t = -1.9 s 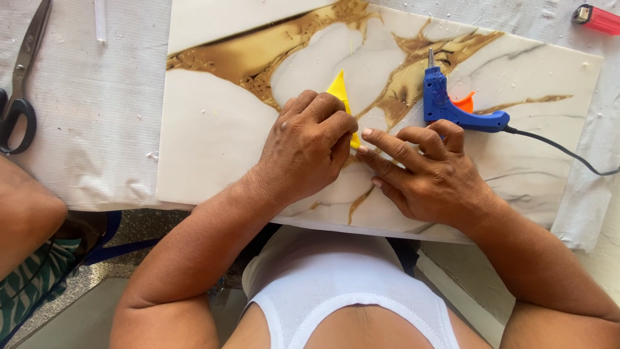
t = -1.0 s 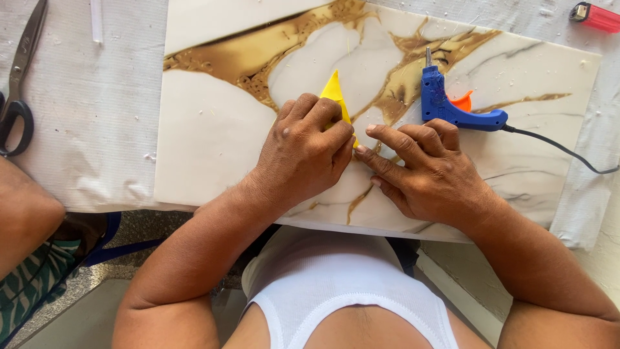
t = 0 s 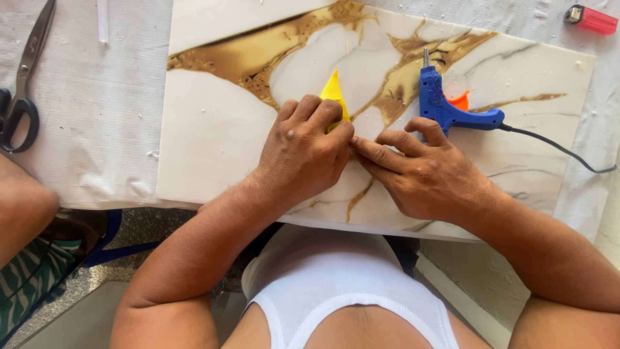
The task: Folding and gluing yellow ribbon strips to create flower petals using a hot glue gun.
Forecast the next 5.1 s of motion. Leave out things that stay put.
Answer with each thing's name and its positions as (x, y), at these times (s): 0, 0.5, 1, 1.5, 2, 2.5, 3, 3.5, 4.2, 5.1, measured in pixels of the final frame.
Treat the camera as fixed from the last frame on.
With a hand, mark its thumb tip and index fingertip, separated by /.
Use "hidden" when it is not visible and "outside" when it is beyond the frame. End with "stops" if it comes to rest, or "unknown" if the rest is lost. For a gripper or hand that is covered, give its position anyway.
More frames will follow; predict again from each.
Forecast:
left hand: (343, 131)/(335, 141) (341, 132)/(336, 139) (339, 133)/(335, 137) (341, 134)/(337, 135) (340, 131)/(337, 135) (337, 133)/(336, 134) (334, 131)/(344, 121) (335, 129)/(346, 108) (340, 123)/(348, 110) (339, 135)/(350, 121)
right hand: (382, 159)/(355, 148) (375, 156)/(352, 147) (373, 156)/(352, 146) (372, 158)/(353, 148) (372, 158)/(355, 147) (374, 159)/(357, 148) (370, 172)/(401, 174) (344, 204)/(368, 175) (340, 217)/(367, 175) (343, 206)/(364, 168)

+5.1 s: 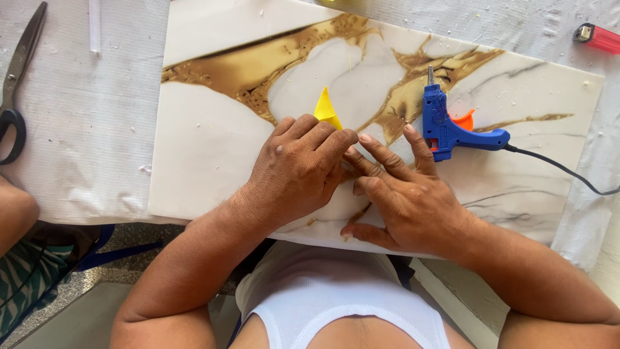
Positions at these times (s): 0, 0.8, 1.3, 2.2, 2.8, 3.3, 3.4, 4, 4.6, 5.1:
yellow ribbon petal: (327, 112) (353, 134) (360, 142) (358, 151) (333, 163) (343, 176) (352, 184) (361, 161) (355, 151) (353, 152)
left hand: (338, 155)/(349, 141) (358, 162)/(366, 165) (365, 177)/(372, 176) (368, 178)/(361, 103) (335, 185)/(323, 133) (340, 198)/(330, 139) (346, 204)/(342, 147) (342, 181)/(338, 141) (354, 184)/(361, 176) (355, 181)/(357, 184)
right hand: (341, 227)/(364, 188) (382, 174)/(405, 179) (376, 188)/(406, 184) (401, 171)/(416, 180) (392, 171)/(407, 175) (382, 191)/(388, 189) (389, 194)/(380, 194) (369, 187)/(372, 190) (365, 180)/(366, 177) (430, 163)/(433, 123)

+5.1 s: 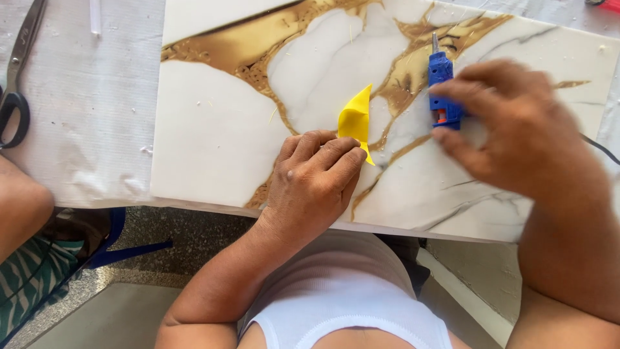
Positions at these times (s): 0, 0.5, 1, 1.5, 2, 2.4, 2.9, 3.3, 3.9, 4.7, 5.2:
blue hot glue gun: (444, 99) (454, 101) (444, 164) (432, 165) (432, 161) (432, 157) (432, 164) (433, 169) (448, 154) (462, 99) (462, 99)
left hand: (358, 153)/(360, 156) (356, 155)/(359, 154) (354, 157)/(359, 154) (352, 157)/(356, 153) (353, 157)/(356, 155) (353, 156)/(356, 154) (352, 156)/(357, 155) (350, 156)/(355, 155) (350, 158)/(355, 156) (341, 162)/(354, 150) (340, 165)/(354, 146)
right hand: (437, 136)/(439, 92) (478, 125)/(472, 83) (448, 181)/(444, 164) (439, 178)/(438, 167) (437, 175)/(439, 166) (436, 171)/(435, 160) (437, 177)/(439, 167) (437, 183)/(439, 170) (446, 168)/(441, 149) (395, 165)/(403, 149) (371, 159)/(374, 154)

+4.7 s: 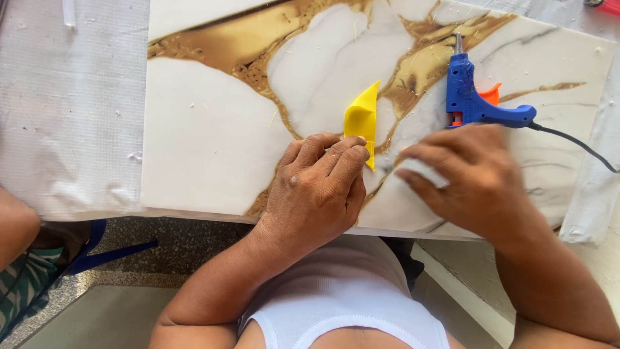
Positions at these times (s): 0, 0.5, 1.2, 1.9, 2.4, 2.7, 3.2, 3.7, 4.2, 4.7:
left hand: (350, 167)/(364, 155) (348, 170)/(365, 151) (357, 166)/(362, 163) (360, 167)/(371, 155) (360, 166)/(371, 152) (363, 165)/(373, 148) (370, 168)/(369, 155) (362, 171)/(371, 156) stops
right hand: (402, 167)/(411, 151) (379, 162)/(382, 158) (385, 144)/(386, 142) (391, 137)/(390, 136) (391, 147)/(387, 144) (389, 154)/(378, 145) (376, 169)/(374, 144) (369, 177)/(375, 146) (372, 173)/(371, 148) (376, 173)/(371, 148)

